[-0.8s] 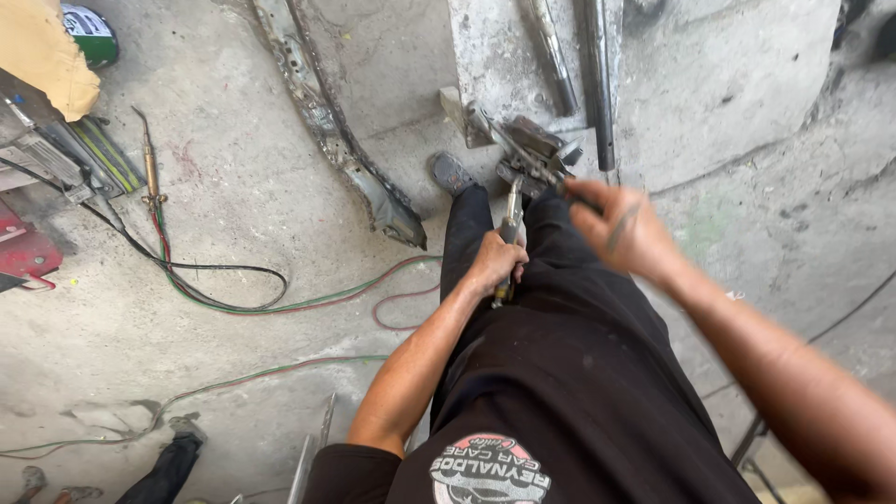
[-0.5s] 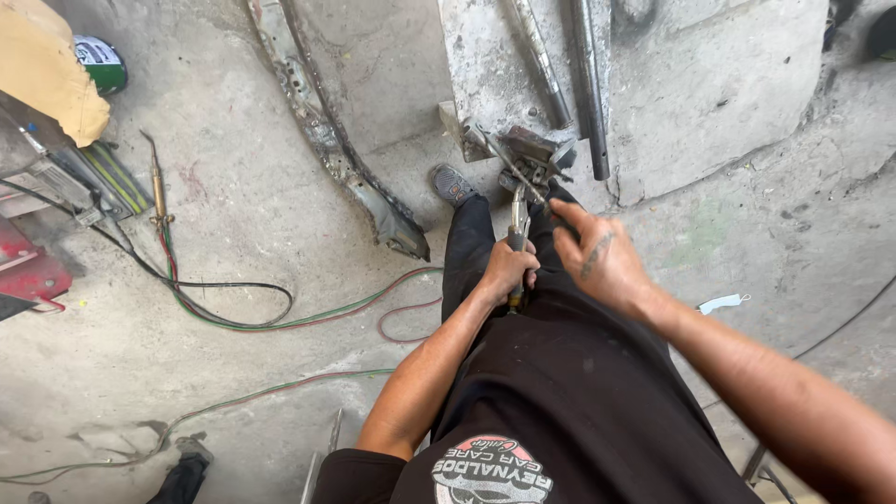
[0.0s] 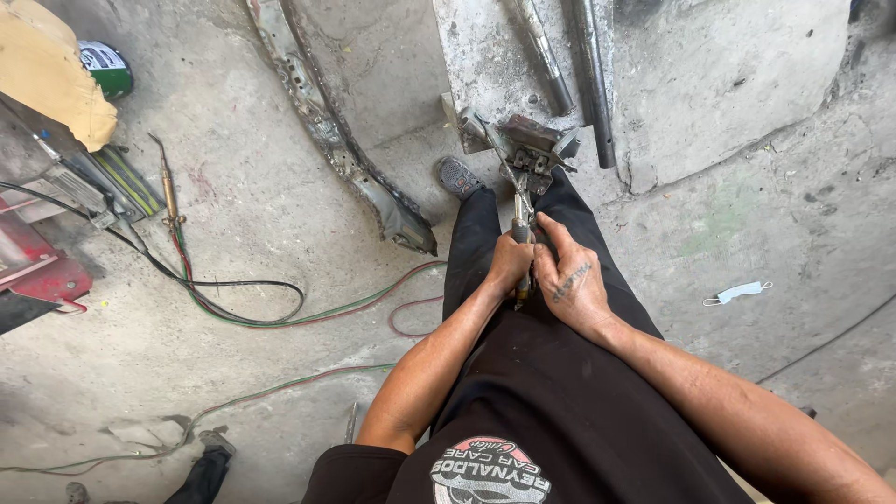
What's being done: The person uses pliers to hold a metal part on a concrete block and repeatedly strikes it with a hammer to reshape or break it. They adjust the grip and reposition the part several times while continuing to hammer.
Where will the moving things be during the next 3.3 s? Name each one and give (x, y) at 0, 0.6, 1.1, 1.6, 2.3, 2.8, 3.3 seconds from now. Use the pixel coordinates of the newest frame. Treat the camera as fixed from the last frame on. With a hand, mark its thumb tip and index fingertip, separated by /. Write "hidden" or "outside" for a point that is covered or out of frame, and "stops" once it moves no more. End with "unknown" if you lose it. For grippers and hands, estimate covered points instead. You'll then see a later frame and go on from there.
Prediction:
slim metal hammer: (512, 179) (522, 168) (507, 175) (521, 164) (537, 149) (548, 136) (544, 149)
locking pliers: (522, 231) (514, 224) (524, 220) (502, 224) (492, 225) (482, 224) (480, 220)
dark metal bracket part: (536, 148) (535, 149) (540, 149) (527, 155) (530, 158) (525, 163) (521, 158)
left hand: (541, 242)/(537, 241) (533, 248)/(526, 242) (546, 232)/(541, 237) (517, 243)/(510, 241) (501, 249)/(496, 239) (486, 251)/(484, 239) (490, 240)/(486, 224)
right hand: (542, 248)/(544, 218) (549, 210)/(546, 171) (528, 242)/(534, 210) (551, 196)/(550, 174) (591, 166)/(584, 154) (600, 146)/(598, 140) (597, 168)/(596, 156)

